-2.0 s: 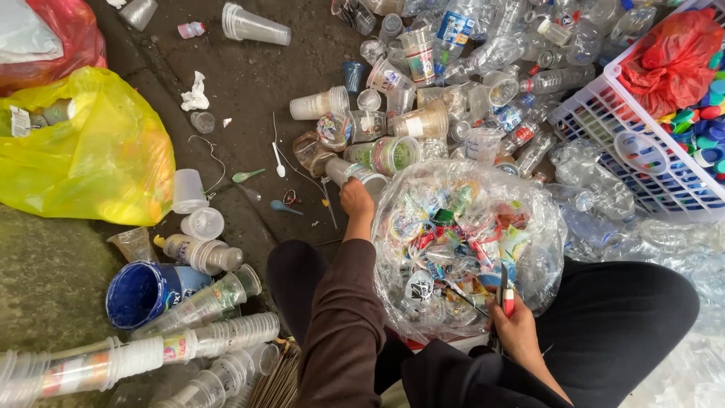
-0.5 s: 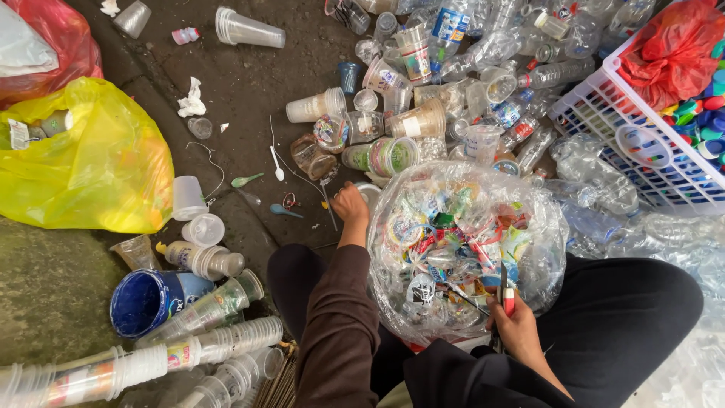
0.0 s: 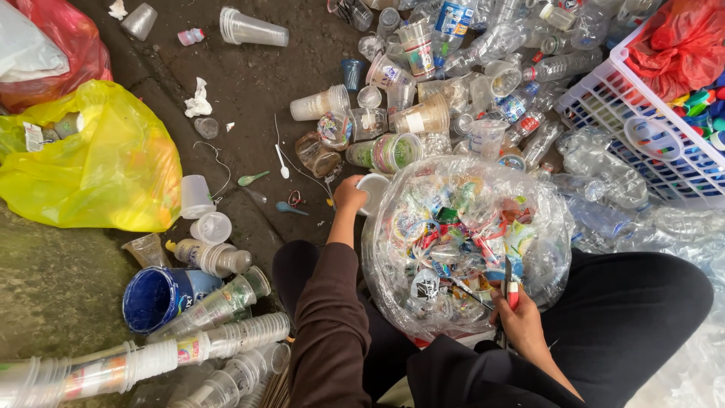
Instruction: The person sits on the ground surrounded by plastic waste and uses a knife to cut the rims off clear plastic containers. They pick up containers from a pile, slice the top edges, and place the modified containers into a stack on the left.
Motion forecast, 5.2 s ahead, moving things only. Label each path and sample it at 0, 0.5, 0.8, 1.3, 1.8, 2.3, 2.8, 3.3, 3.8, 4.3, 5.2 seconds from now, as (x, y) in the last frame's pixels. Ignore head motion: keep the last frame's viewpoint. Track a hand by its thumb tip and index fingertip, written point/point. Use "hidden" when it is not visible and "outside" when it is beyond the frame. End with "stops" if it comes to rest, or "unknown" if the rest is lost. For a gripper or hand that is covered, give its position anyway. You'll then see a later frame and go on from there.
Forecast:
red and white utility knife: (510, 290) (511, 290) (501, 270) (517, 274) (530, 274) (507, 284) (492, 299) (501, 300) (573, 302) (563, 290) (516, 317)
clear plastic cup: (372, 194) (367, 174) (446, 258) (451, 253) (408, 250) (450, 279) (448, 282) (450, 283) (500, 269) (502, 266) (479, 316)
clear plastic cup: hidden (368, 178) (451, 268) (449, 258) (409, 259) (446, 277) (447, 280) (443, 277) (418, 227) (462, 247) (462, 247)
short stack of clear plastic cups: (369, 201) (368, 192) (366, 184) stops
left hand: (359, 195)/(363, 181) (351, 168)/(347, 157) (429, 248)/(437, 228) (455, 272)/(469, 257) (427, 260)/(420, 234) (445, 269)/(450, 269) (439, 264)/(447, 271) (428, 257)/(449, 252) (433, 247)/(400, 226) (514, 350)/(490, 251) (494, 298)/(493, 281)
right hand: (496, 295)/(491, 285) (495, 297)/(490, 288) (469, 272)/(475, 254) (488, 268)/(499, 269) (502, 271)/(508, 275) (483, 277)/(493, 272) (481, 293)/(483, 289) (491, 293)/(487, 289) (536, 290)/(546, 278) (528, 282)/(537, 275) (532, 313)/(518, 303)

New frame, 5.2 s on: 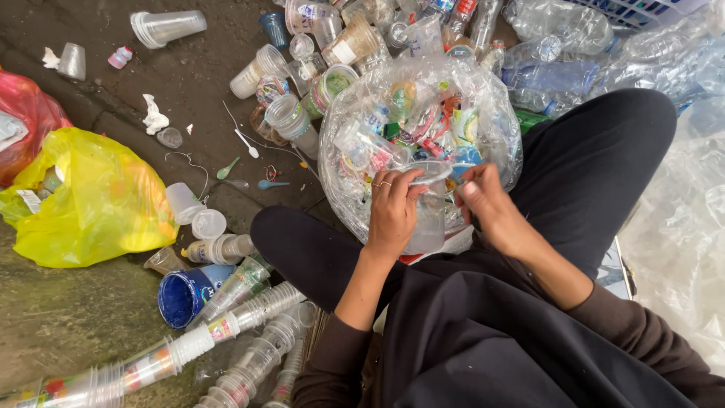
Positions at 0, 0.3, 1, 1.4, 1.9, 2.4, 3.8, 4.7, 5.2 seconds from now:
red and white utility knife: (462, 195) (454, 201) (482, 210) (478, 204) (475, 211) (484, 219) (476, 218) (477, 209) (478, 207)
clear plastic cup: (423, 207) (424, 204) (405, 181) (417, 188) (416, 207) (423, 225) (420, 235) (402, 192) (397, 185)
left hand: (430, 185)/(424, 170) (428, 187)/(427, 186) (418, 192)/(424, 197) (441, 205)/(430, 192) (439, 243)/(408, 173) (434, 270)/(425, 189) (414, 278)/(431, 215) (439, 206)/(435, 198) (394, 210)/(405, 204)
right hand: (470, 184)/(463, 182) (451, 206)/(449, 193) (445, 204)/(446, 171) (461, 195)/(449, 161) (468, 214)/(449, 177) (469, 217)/(448, 186) (470, 219)/(444, 185) (439, 204)/(431, 171) (439, 204)/(428, 170)

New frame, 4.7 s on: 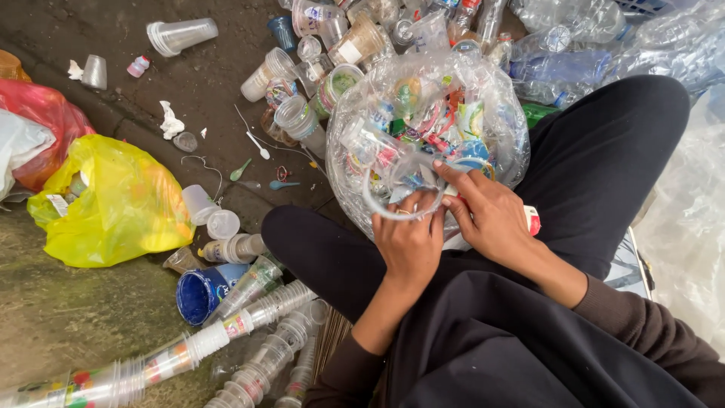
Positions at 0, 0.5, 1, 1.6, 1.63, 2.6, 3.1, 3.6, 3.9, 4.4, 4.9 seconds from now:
red and white utility knife: (481, 202) (483, 200) (475, 206) (476, 203) (476, 202) (501, 182) (470, 177) (483, 175) (481, 178) (497, 178) (451, 163)
clear plastic cup: (406, 187) (401, 181) (402, 188) (403, 192) (403, 192) (399, 195) (413, 188) outside outside outside outside
left hand: (443, 200)/(439, 192) (398, 206)/(409, 199) (427, 201)/(428, 201) (414, 197)/(435, 195) (414, 198)/(433, 197) (414, 206)/(421, 209) (409, 202)/(334, 189) outside outside outside outside
right hand: (443, 198)/(433, 165) (443, 197)/(430, 164) (438, 200)/(429, 169) (441, 198)/(430, 168) (441, 199)/(430, 169) (456, 169)/(454, 148) (444, 204)/(443, 166) (464, 183)/(452, 156) (461, 188)/(453, 162) (476, 189)/(468, 161) (432, 178)/(443, 167)

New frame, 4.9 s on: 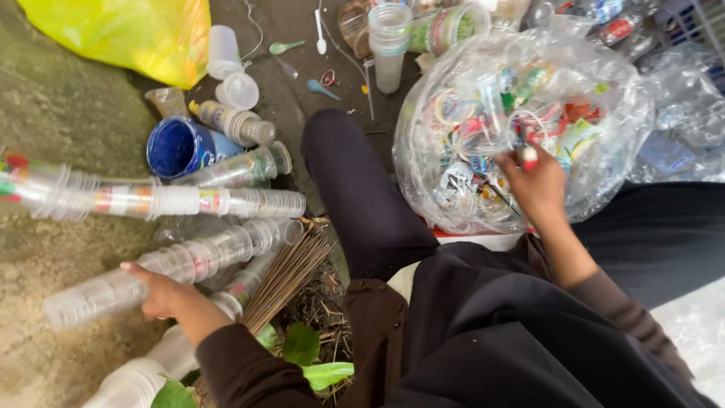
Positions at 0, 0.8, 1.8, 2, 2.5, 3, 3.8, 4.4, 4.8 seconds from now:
red and white utility knife: (527, 156) (588, 155) (536, 210) (539, 213) (574, 198) (582, 207) (590, 206) (583, 207) (593, 219)
clear plastic cup: (487, 113) (516, 144) (492, 137) (506, 146) (518, 150) (509, 185) (526, 207) (521, 194) (521, 205)
left hand: (123, 263)/(152, 297) (510, 176)/(518, 137) (498, 163)/(499, 171) (514, 174)/(520, 179) (524, 184)/(528, 178) (493, 223)/(519, 154) (496, 251)/(544, 196) (485, 197)/(538, 180) (487, 216)/(544, 205)
right hand: (500, 161)/(514, 156) (578, 140)/(570, 124) (508, 186)/(509, 158) (516, 183)/(516, 165) (543, 176)/(549, 141) (582, 189)/(577, 136) (592, 212)/(567, 167) (584, 207)/(568, 156) (598, 226)/(565, 173)

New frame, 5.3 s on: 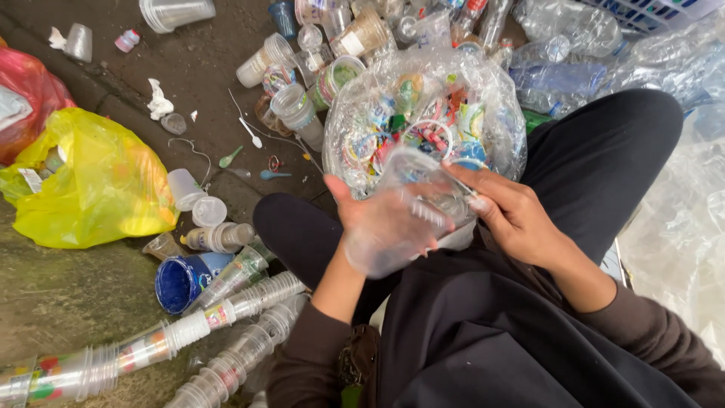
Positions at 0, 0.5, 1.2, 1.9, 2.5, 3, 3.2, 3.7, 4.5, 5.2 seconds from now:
red and white utility knife: (470, 193) (492, 209) (496, 193) (484, 198) (483, 194) (475, 196) (476, 193) (499, 189) (467, 198) (457, 184)
clear plastic cup: (402, 213) (384, 164) (406, 172) (396, 168) (394, 178) (398, 163) (390, 169) (410, 184) (413, 242) (424, 283)
white plastic cup rim ring: hidden hidden hidden hidden hidden hidden hidden (447, 148) (462, 190) (417, 149)
left hand: (331, 193)/(431, 182) (432, 195)/(408, 153) (424, 182)/(422, 189) (417, 176)/(417, 169) (384, 175)/(400, 159) (417, 178)/(412, 175) (414, 181)/(407, 179) (409, 189)/(416, 195) (434, 196)/(439, 207) (466, 251)/(471, 271)
right hand: (475, 202)/(449, 171) (461, 199)/(451, 157) (450, 201)/(457, 147) (444, 205)/(440, 154) (446, 197)/(437, 159) (437, 196)/(436, 147) (438, 190)/(441, 140) (457, 167)/(450, 129) (459, 206)/(442, 169) (447, 180)/(420, 163)

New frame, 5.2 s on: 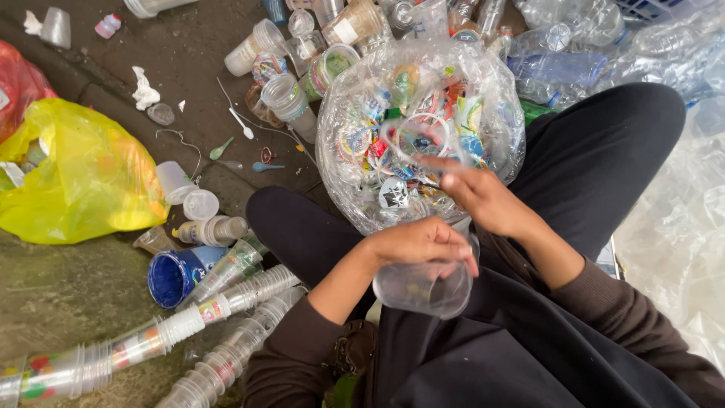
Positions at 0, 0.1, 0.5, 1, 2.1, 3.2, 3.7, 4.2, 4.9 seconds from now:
red and white utility knife: (459, 181) (453, 184) (462, 172) (440, 160) (475, 163) (648, 177) (659, 178) (647, 161) (647, 156)
clear plastic cup: (425, 281) (421, 256) (417, 222) outside outside hidden hidden hidden hidden
short stack of clear plastic cups: (289, 105) (289, 105) (289, 105) (289, 105) (289, 105) (295, 103) (309, 103) (328, 131) (338, 139)
left hand: (467, 250)/(472, 269) (443, 206)/(455, 224) (366, 175)/(393, 179) outside outside (299, 112)/(290, 105) (302, 85)/(296, 103) (306, 128)/(301, 128) (314, 140)/(316, 130)
right hand: (449, 178)/(421, 160) (443, 177)/(442, 195) (434, 187)/(439, 180) (420, 167)/(417, 156) (455, 170)/(452, 157) (681, 121)/(652, 118) (710, 136)/(678, 117) (683, 102)/(667, 86) (689, 104)/(663, 82)

